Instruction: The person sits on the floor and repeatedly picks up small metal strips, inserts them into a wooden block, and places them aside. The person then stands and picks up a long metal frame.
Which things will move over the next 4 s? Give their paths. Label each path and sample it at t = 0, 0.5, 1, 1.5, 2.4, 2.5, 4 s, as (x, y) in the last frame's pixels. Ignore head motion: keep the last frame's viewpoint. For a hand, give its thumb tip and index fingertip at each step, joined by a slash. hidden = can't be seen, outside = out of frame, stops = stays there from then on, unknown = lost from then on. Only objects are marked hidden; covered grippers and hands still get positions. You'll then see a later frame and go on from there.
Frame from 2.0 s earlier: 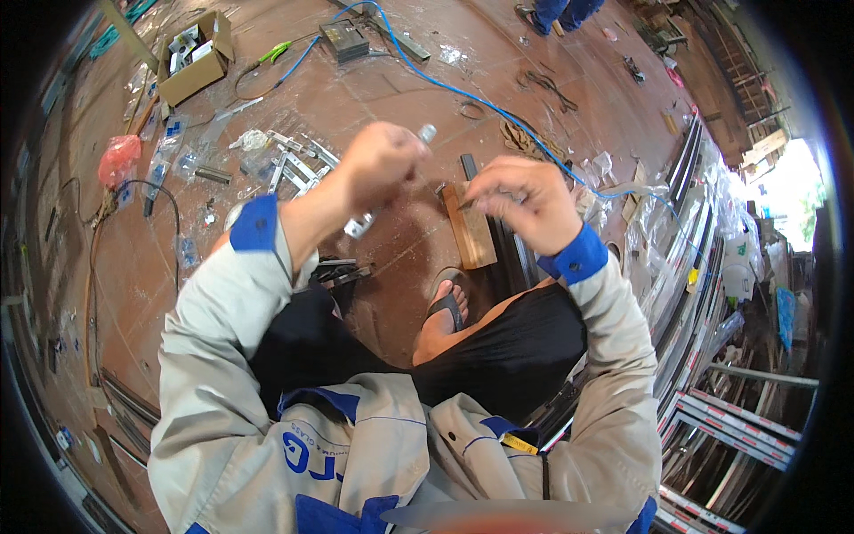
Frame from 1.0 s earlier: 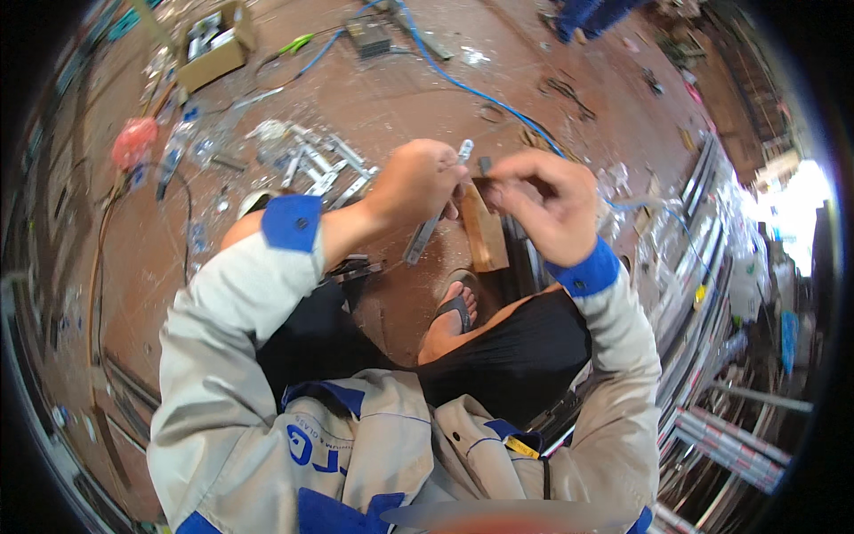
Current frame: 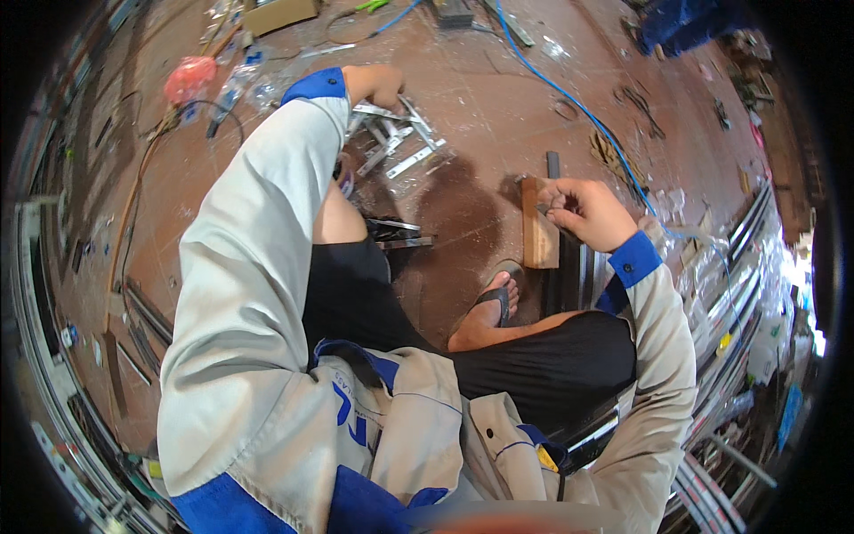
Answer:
clear plastic tray of metal strips: (396, 139) (396, 139) (396, 139) (396, 139) (394, 134) (397, 136) (442, 178)
left hand: (397, 116)/(397, 93) (456, 322)/(475, 290) (424, 257)/(425, 213) (355, 138)/(324, 148) (359, 144)/(333, 172) (359, 148)/(332, 174) (419, 117)/(419, 115)
right hand: (554, 218)/(547, 205) (464, 221)/(460, 206) (426, 156)/(439, 134) (408, 148)/(417, 137) (428, 155)/(437, 159) (430, 161)/(438, 166) (456, 250)/(461, 263)

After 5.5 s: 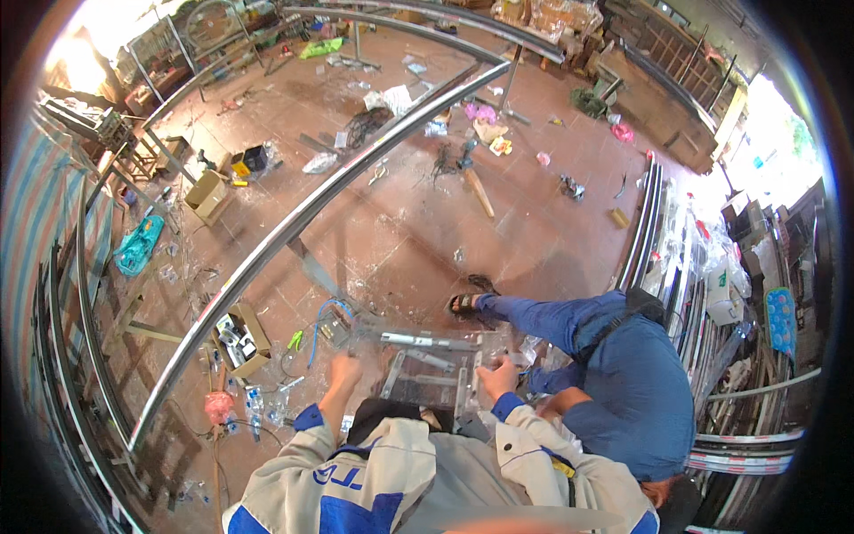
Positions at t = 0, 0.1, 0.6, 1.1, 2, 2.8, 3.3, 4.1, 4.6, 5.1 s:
clear plastic tray of metal strips: (424, 370) (424, 354) (459, 256) (472, 244) (378, 188) stops
left hand: (355, 358)/(355, 356) (357, 339)/(359, 335) (394, 254)/(395, 256) (418, 255)/(420, 253) (345, 223)/(329, 214) (586, 128)/(587, 126) outside outside outside outside
right hand: (480, 364)/(496, 358) (482, 355)/(498, 350) (507, 275)/(521, 276) (503, 261)/(512, 260) (417, 216)/(423, 213) (572, 316)/(575, 325) (530, 277)/(532, 284) (566, 172)/(568, 176) (569, 158)/(573, 160) (557, 196)/(558, 200)

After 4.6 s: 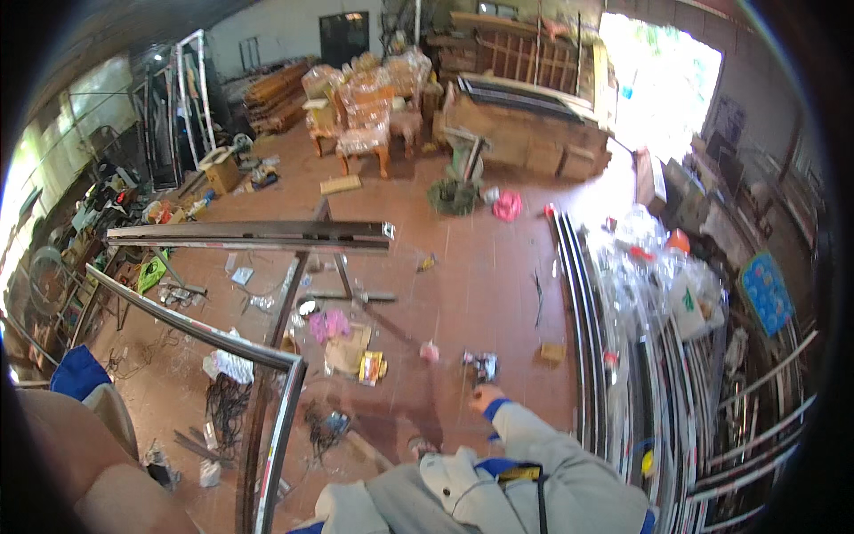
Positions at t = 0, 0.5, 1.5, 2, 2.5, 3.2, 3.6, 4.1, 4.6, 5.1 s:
long dark aluminium frame profiles: (251, 236) (251, 236) (251, 236) (251, 236) (239, 232) (235, 258) (233, 266) (256, 276) (272, 287) (272, 288)
right hand: (467, 404)/(474, 393) (468, 455)/(472, 448) (404, 374)/(404, 364) (365, 269)/(359, 254) (314, 244)/(308, 225) (293, 251)/(293, 240) (306, 257)/(307, 244) (324, 263)/(331, 246) (324, 274)/(325, 245) (353, 275)/(347, 254)

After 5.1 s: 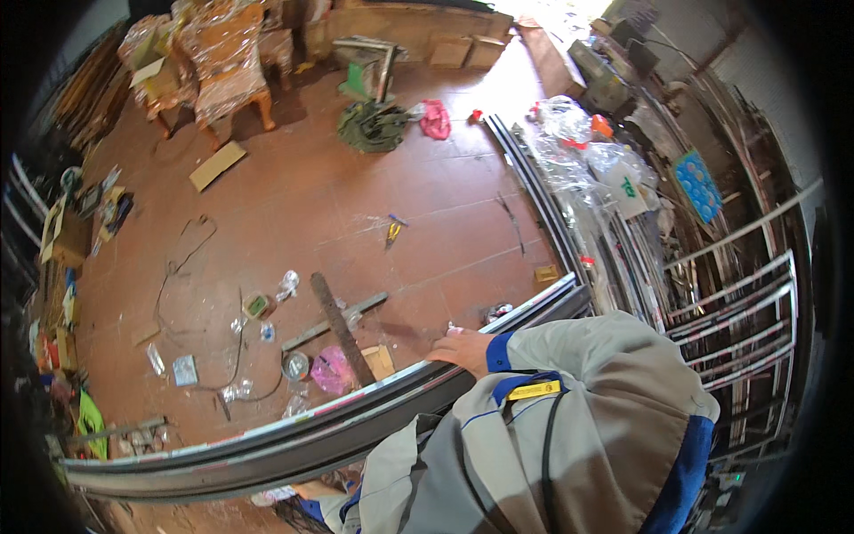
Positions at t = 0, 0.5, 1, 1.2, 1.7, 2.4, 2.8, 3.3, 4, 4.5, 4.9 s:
long dark aluminium frame profiles: (320, 437) (285, 447) (234, 445) (225, 446) (227, 448) (228, 390) (221, 294) (202, 194) (95, 177) (55, 210) (34, 242)
left hand: (288, 445)/(282, 440) (310, 459)/(306, 445) (282, 446)/(282, 430) (273, 445)/(274, 430) (285, 443)/(284, 429) (301, 401)/(298, 386) (290, 305)/(288, 291) (247, 218)/(249, 206) (125, 206)/(130, 198) (76, 237)/(82, 230) (56, 255)/(62, 246)
right hand: (464, 382)/(430, 357) (470, 364)/(446, 343) (459, 378)/(422, 334) (450, 390)/(409, 343) (464, 354)/(425, 322) (441, 241)/(415, 229) (443, 167)/(415, 157) (397, 104)/(375, 95) (254, 94)/(245, 93) (165, 119)/(159, 119) (109, 154)/(108, 150)

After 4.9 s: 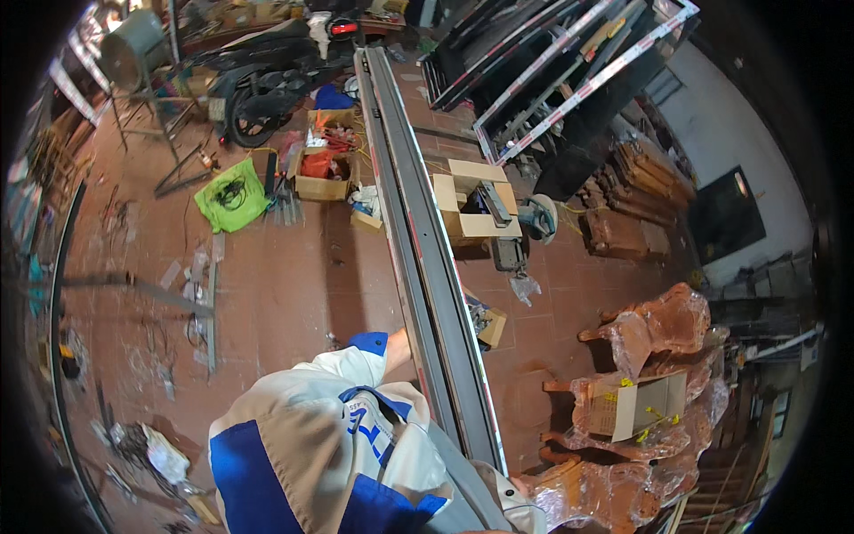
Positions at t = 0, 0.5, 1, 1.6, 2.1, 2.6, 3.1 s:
long dark aluminium frame profiles: (426, 267) (407, 151) (397, 155) (394, 179) (399, 192) (411, 179) (411, 179)
left hand: (394, 321)/(410, 325) (374, 216)/(384, 227) (350, 193)/(354, 203) (361, 186)/(365, 196) (367, 195)/(364, 201) (366, 236)/(364, 234) (501, 193)/(510, 191)
right hand: (494, 490)/(508, 473) (444, 392)/(462, 376) (392, 291)/(417, 281) (392, 282)/(403, 273) (400, 282)/(416, 272) (376, 275)/(386, 277) (387, 367)/(386, 381)

